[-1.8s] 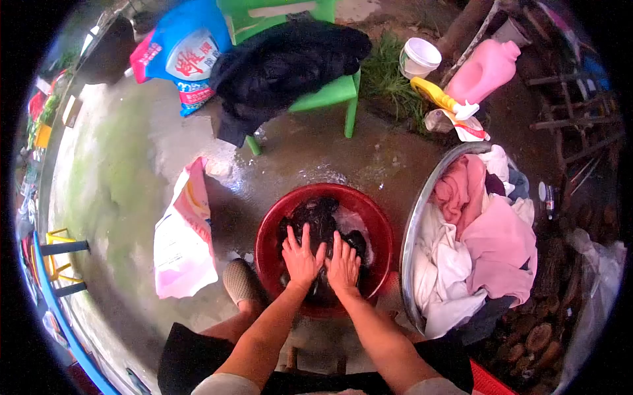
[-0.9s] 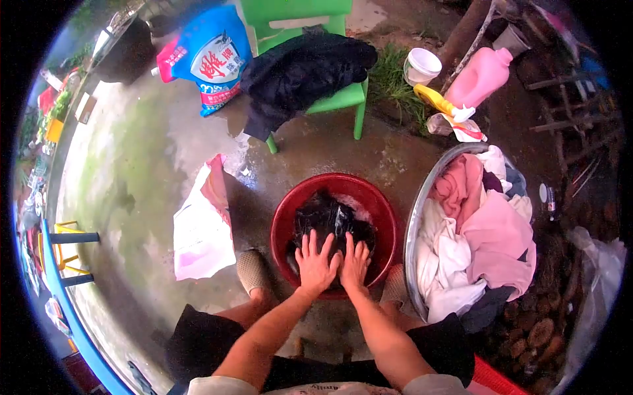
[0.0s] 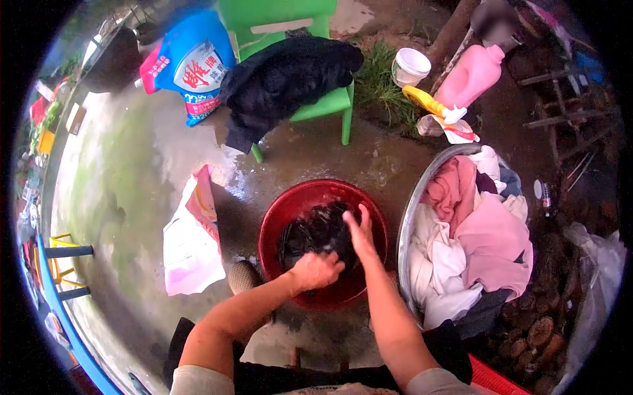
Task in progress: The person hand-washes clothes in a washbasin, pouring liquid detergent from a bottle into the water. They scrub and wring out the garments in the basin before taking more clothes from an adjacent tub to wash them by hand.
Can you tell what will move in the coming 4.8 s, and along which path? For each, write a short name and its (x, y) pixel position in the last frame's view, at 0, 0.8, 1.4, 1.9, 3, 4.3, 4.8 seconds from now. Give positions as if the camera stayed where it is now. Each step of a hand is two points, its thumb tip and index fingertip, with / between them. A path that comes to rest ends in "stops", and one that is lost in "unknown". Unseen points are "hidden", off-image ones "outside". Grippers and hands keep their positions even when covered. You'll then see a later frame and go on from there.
left hand: (335, 275)/(335, 266) (315, 208)/(312, 207) (321, 262)/(313, 254) (318, 209)/(316, 212) (330, 209)/(321, 204) (318, 201)/(306, 196) (322, 240)/(312, 237)
right hand: (347, 213)/(360, 205) (342, 218)/(340, 206) (324, 252)/(348, 234) (336, 211)/(343, 201) (341, 213)/(344, 214) (310, 236)/(315, 222) (329, 245)/(338, 233)

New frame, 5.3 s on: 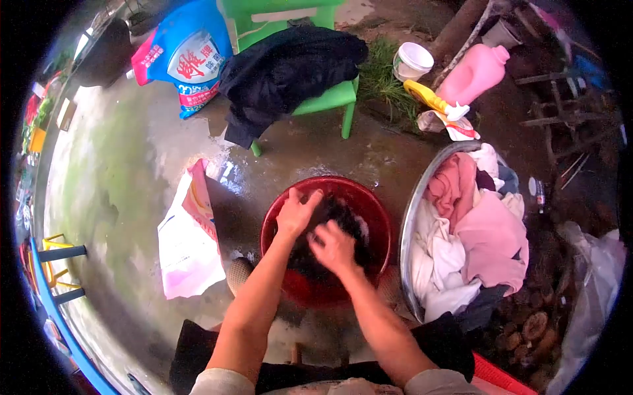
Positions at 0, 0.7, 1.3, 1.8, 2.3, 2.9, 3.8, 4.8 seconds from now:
wet black garment: (328, 229) (326, 240) (337, 276) (378, 315) (348, 303) (361, 331) (355, 335) (359, 300)
left hand: (318, 194)/(299, 191) (329, 220)/(321, 214) (308, 251)/(317, 242) (349, 287)/(346, 265) (358, 305)/(352, 286) (357, 334)/(358, 307) (315, 309)/(315, 294) (273, 272)/(275, 263)
right hand: (310, 240)/(319, 235) (334, 218)/(343, 210) (369, 256)/(364, 252) (425, 358)/(418, 330) (353, 306)/(356, 274) (387, 322)/(379, 317) (397, 318)/(387, 303) (453, 296)/(454, 277)

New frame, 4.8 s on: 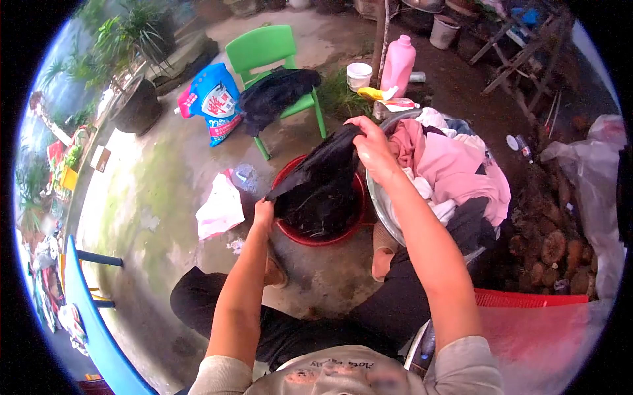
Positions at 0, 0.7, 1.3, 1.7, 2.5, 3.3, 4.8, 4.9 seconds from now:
wet black garment: (320, 188) (316, 180) (324, 197) (318, 181) (319, 197) (322, 206) stops
pink detergent bottle: (398, 66) (398, 66) (398, 66) (398, 66) (394, 63) (379, 53) (304, 189) (291, 188)
pink bottle cap: (405, 40) (405, 40) (405, 40) (405, 40) (404, 41) (354, 29) (187, 195) (177, 195)
left hand: (274, 198)/(276, 196) (306, 211)/(295, 178) (298, 199)/(295, 185) (339, 206)/(335, 203) (330, 221)/(321, 216) (331, 168)/(328, 170) (256, 159)/(258, 172) (248, 156)/(251, 169)
right hand: (354, 141)/(343, 127) (318, 151)/(313, 132) (359, 166)/(361, 163) (395, 134)/(395, 136) (391, 74)/(396, 74) (395, 64)/(405, 55) (329, 201)/(320, 174) (322, 199)/(312, 174)

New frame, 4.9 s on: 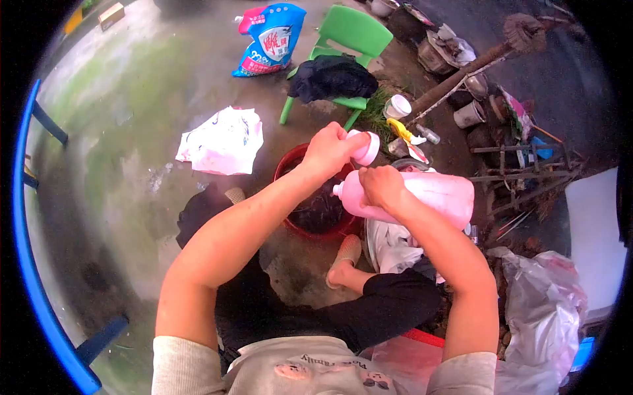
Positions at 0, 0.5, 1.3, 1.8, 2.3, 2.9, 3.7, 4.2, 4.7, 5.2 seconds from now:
wet black garment: (316, 207) (316, 207) (316, 207) (316, 207) (316, 207) (316, 207) (316, 207) (316, 207) (316, 207) (313, 187)
pink detergent bottle: (408, 198) (400, 206) (410, 193) (406, 164) (419, 139) (391, 118) (381, 137) stops
pink bottle cap: (365, 147) (329, 135) (409, 152) (429, 113) (429, 92) (416, 90) (407, 118) stops
left hand: (367, 139)/(345, 146) (338, 124)/(321, 137) (379, 167)/(395, 146) (398, 123)/(395, 99) (342, 119)/(331, 101) (315, 175)/(314, 175) (418, 168)/(417, 167) (451, 235)/(451, 232) (425, 235)/(425, 232) (312, 190)/(305, 178)
right hand: (364, 203)/(369, 179) (389, 194)/(403, 170) (414, 205)/(425, 181) (412, 180)/(422, 159) (429, 142)/(438, 136) (397, 121)/(405, 120) (396, 167)/(411, 163) (381, 172)/(379, 167) (354, 184)/(355, 178) (312, 191)/(320, 182)

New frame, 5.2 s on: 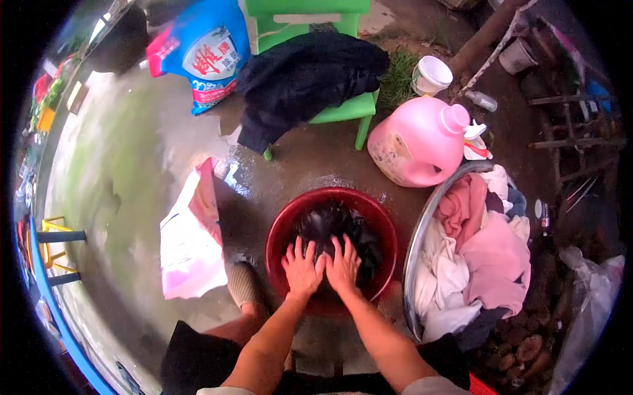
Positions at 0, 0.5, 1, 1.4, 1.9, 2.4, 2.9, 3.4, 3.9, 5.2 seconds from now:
left hand: (324, 258)/(311, 241) (329, 215)/(324, 221) (329, 267)/(316, 249) (321, 222)/(310, 223) (340, 266)/(336, 257) (329, 216)/(316, 212) (352, 281)/(349, 268) (324, 235)/(318, 232) (313, 209)/(310, 210) (324, 202)/(325, 204)
right hand: (326, 255)/(336, 238) (348, 221)/(347, 222) (325, 269)/(337, 260) (333, 223)/(337, 228) (353, 253)/(374, 252) (343, 227)/(340, 228) (372, 241)/(377, 242) (332, 231)/(337, 229) (371, 214)/(364, 222) (352, 195)/(344, 193)

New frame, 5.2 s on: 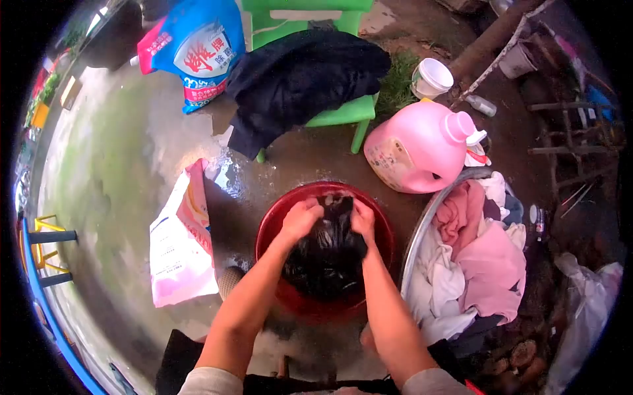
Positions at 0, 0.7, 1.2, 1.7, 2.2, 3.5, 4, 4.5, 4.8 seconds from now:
wet black garment: (326, 252) (323, 255) (331, 266) (330, 293) (331, 273) (321, 253) (325, 251) (321, 251) (319, 246)
left hand: (318, 209)/(319, 210) (318, 239)/(309, 234) (344, 228)/(339, 220) (326, 293)/(318, 280) (306, 279)/(298, 251) (325, 280)/(313, 262) (331, 210)/(320, 210) (318, 265)/(308, 247) (316, 232)/(298, 210)
right hand: (348, 201)/(339, 199) (333, 238)/(336, 236) (351, 224)/(344, 226) (351, 298)/(354, 283) (357, 282)/(368, 268) (325, 270)/(338, 252) (345, 206)/(344, 205) (319, 274)/(333, 251) (318, 243)/(326, 230)

